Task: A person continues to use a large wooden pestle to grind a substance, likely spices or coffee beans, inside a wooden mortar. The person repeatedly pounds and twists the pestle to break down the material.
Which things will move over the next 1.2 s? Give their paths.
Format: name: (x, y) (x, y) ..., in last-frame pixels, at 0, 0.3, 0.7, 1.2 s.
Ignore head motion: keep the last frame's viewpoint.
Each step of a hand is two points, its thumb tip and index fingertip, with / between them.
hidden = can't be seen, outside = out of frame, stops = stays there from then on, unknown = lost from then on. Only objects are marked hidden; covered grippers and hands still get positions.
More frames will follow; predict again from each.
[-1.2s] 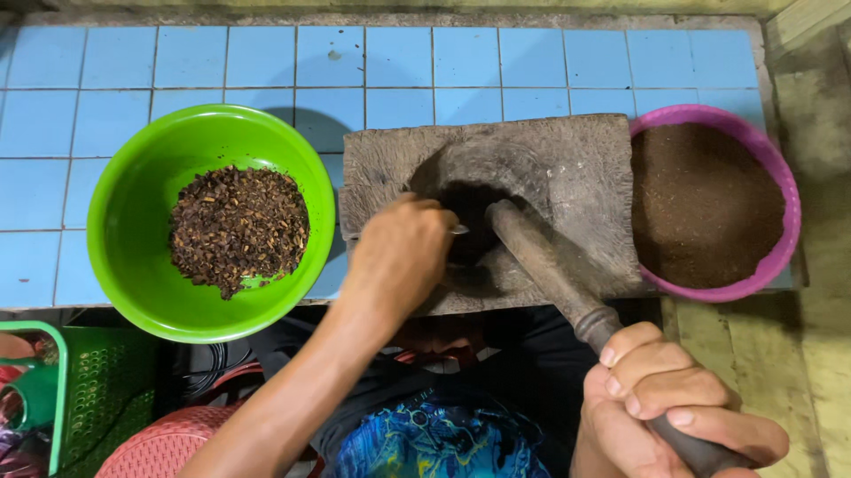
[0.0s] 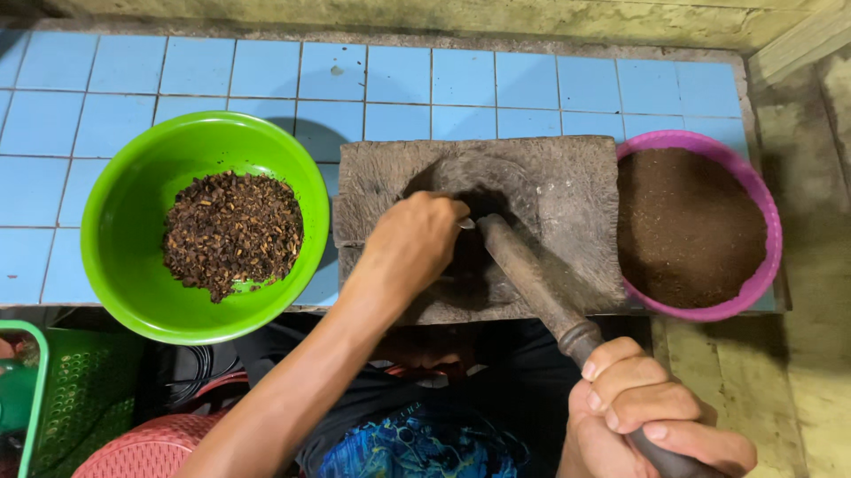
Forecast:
large wooden pestle: (576, 333) (568, 335) (565, 339) (560, 341)
small metal spoon: (467, 223) (474, 241) (471, 229) (470, 220)
left hand: (435, 219)/(454, 230) (443, 241)/(451, 253) (434, 224)/(440, 241) (441, 220)/(456, 227)
right hand: (669, 466)/(664, 441) outside/(656, 439) outside/(650, 443) outside/(645, 445)

